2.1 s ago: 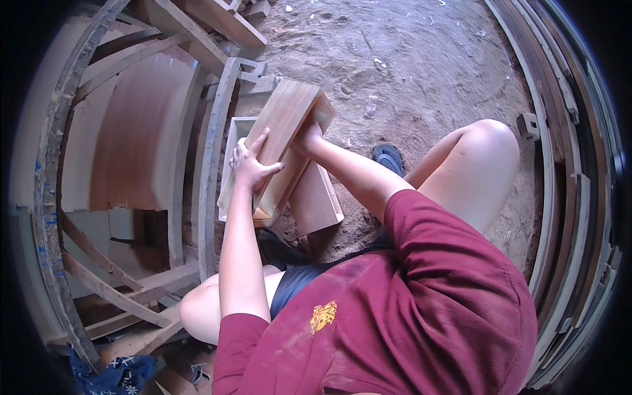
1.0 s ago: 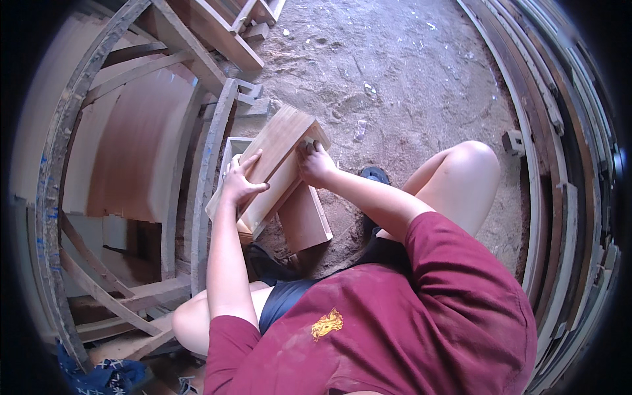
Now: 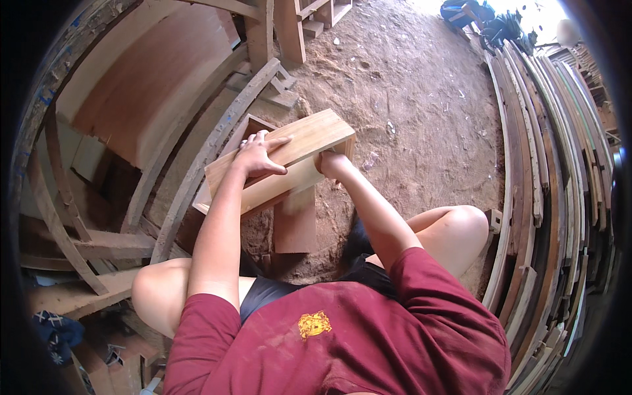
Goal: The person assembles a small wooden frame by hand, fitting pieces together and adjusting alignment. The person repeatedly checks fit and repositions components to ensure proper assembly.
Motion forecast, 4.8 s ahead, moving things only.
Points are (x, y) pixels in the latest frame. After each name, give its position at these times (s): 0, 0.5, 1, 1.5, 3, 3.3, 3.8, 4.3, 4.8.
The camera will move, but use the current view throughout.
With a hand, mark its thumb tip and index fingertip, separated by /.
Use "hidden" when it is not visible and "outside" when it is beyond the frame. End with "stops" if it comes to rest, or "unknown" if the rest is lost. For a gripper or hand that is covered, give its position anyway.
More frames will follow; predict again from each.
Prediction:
rectangular light wooden box frame: (281, 160) (277, 162) (270, 160) (277, 161) (278, 165) (284, 169) (283, 167) (278, 173) (279, 174)
small folded piece of sandpaper: hidden hidden hidden hidden (330, 165) (368, 199) (367, 139) (337, 125) (347, 141)
left hand: (283, 175)/(288, 138) (276, 173)/(282, 136) (269, 175)/(275, 139) (278, 180)/(283, 141) (282, 184)/(287, 142) (288, 195)/(295, 153) (296, 184)/(288, 145) (301, 159)/(273, 142) (305, 158)/(275, 142)
right hand: (321, 166)/(322, 158) (317, 166)/(318, 164) (309, 168)/(312, 162) (314, 168)/(314, 163) (338, 176)/(332, 171) (375, 204)/(376, 203) (372, 136)/(369, 131) (337, 126)/(340, 118) (348, 148)/(345, 129)

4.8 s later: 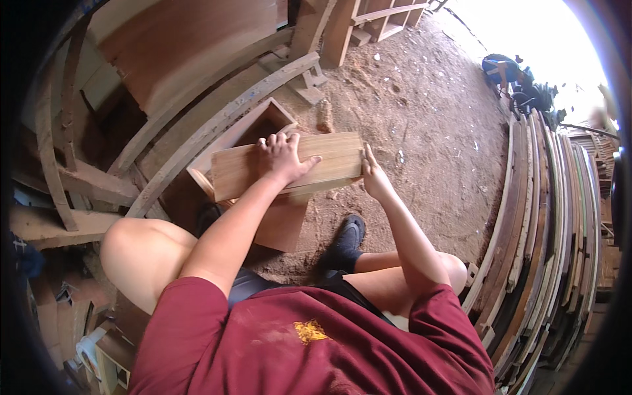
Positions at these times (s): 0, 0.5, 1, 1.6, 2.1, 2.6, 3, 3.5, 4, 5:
small folded piece of sandpaper: (362, 158) (364, 156) (377, 163) (361, 133) (364, 149) (366, 158) (362, 134) (363, 129) (359, 127) (361, 141)
right hand: (361, 165)/(365, 146) (363, 159)/(366, 145) (376, 164)/(374, 163) (356, 127)/(366, 136) (360, 145)/(367, 154) (363, 156)/(373, 161) (363, 131)/(366, 139) (364, 125)/(370, 132) (361, 129)/(371, 128) (363, 143)/(372, 141)

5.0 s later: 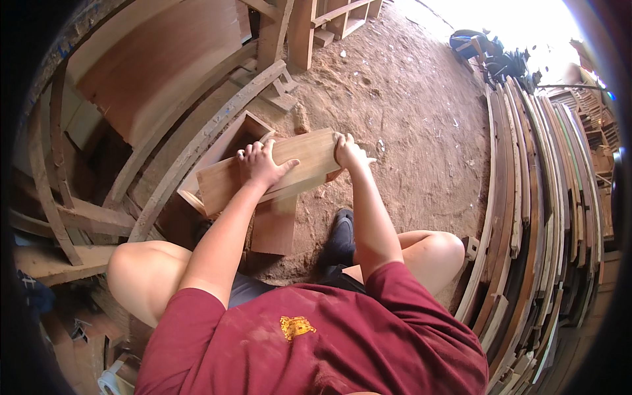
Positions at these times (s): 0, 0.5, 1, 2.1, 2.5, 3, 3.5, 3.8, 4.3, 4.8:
small folded piece of sandpaper: (338, 137) (349, 150) (335, 138) (330, 131) (333, 130) (334, 130) (337, 146) (356, 155) (332, 132) (362, 175)
left hand: (298, 164)/(269, 140) (305, 164)/(279, 138) (298, 165)/(271, 140) (297, 163)/(270, 141) (296, 164)/(269, 141) (296, 163)/(269, 139) (295, 164)/(267, 140) (295, 164)/(271, 137) (305, 185)/(281, 143) (301, 183)/(277, 142)
right hand: (340, 138)/(349, 135) (350, 145)/(349, 148) (330, 140)/(350, 133) (322, 139)/(338, 131) (330, 134)/(345, 129) (333, 127)/(344, 132) (331, 146)/(339, 148) (354, 153)/(353, 159) (329, 128)/(340, 136) (358, 179)/(354, 173)

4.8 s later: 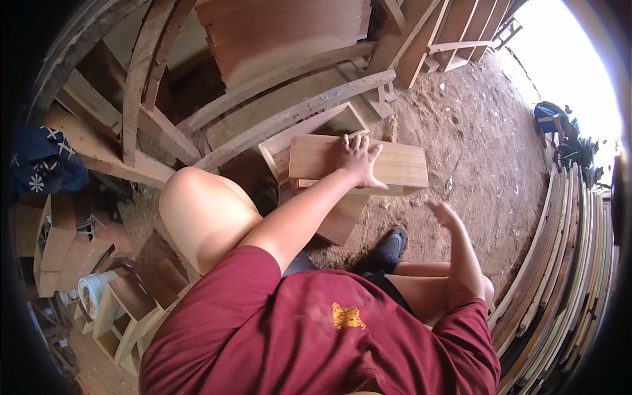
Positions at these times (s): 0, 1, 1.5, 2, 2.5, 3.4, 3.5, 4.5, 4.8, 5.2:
small folded piece of sandpaper: (432, 205) (476, 206) (440, 197) (421, 183) (428, 155) (425, 158) (427, 154) (426, 158) (423, 160) (424, 188)
left hand: (384, 186)/(377, 141) (359, 146)/(349, 154) (385, 170)/(387, 190) (387, 154)/(371, 137) stops
right hand: (427, 207)/(425, 200) (485, 200)/(479, 201) (439, 193)/(443, 193) (417, 185)/(417, 181) (418, 151)/(422, 149) (423, 153)/(430, 158) (422, 152)/(430, 156) (423, 153)/(430, 157) (420, 158)/(425, 159) (425, 185)/(428, 191)

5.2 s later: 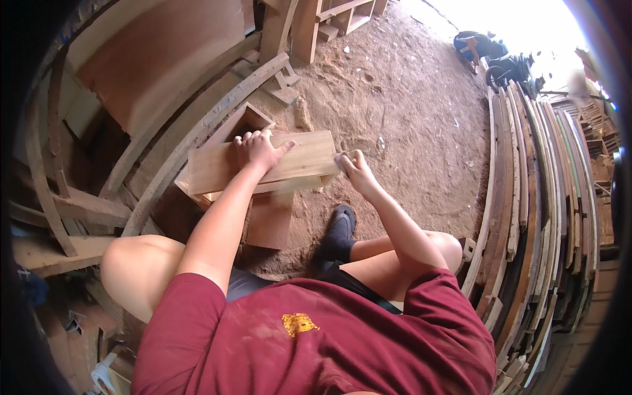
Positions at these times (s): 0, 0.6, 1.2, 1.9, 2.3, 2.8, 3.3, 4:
rectangular light wooden box frame: (263, 166) (260, 164) (264, 162) (260, 161) (262, 177) (260, 177) (255, 185) (255, 167)
small folded piece of sandpaper: (343, 160) (326, 131) (342, 184) (375, 139) (384, 146) (377, 150) (385, 154) (344, 163)
left hand: (294, 146)/(271, 129) (292, 145)/(266, 133) (292, 143)/(273, 130) (258, 157)/(268, 137) (253, 159)/(259, 148) (287, 198)/(266, 188) (274, 167)/(252, 170) (280, 140)/(260, 140)
right hand: (342, 157)/(348, 161) (329, 124)/(327, 131) (339, 179)/(341, 180) (374, 138)/(389, 141) (379, 143)/(393, 146) (372, 145)/(383, 150) (377, 148)/(378, 149) (335, 164)/(343, 168)

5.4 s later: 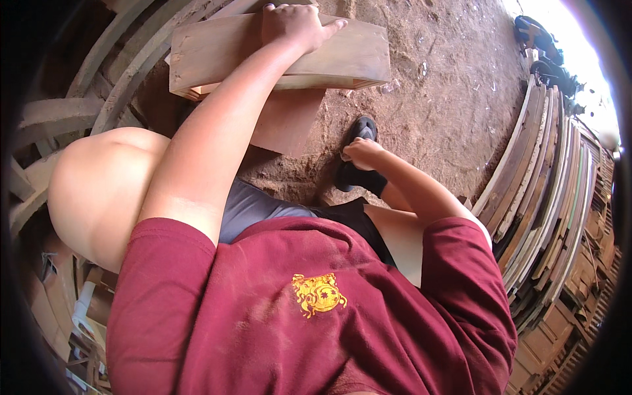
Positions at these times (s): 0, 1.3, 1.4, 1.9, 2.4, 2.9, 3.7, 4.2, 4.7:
small folded piece of sandpaper: (346, 156) (409, 54) (407, 44) (393, 43) (376, 58) (378, 55) (382, 30) (380, 27) (371, 38)
left hand: (342, 25)/(313, 11) (337, 25)/(306, 14) (337, 24)/(304, 15) (337, 24)/(303, 15) (333, 28)/(303, 20) (330, 29)/(298, 22) (336, 30)/(302, 22) (334, 28)/(302, 20) (329, 29)/(298, 20)
right hand: (352, 161)/(349, 156) (409, 48)/(406, 54) (401, 40)/(403, 44) (390, 38)/(394, 50) (378, 56)/(379, 60) (372, 48)/(377, 53) (379, 25)/(386, 36) (378, 22)/(388, 34) (373, 32)/(378, 44)

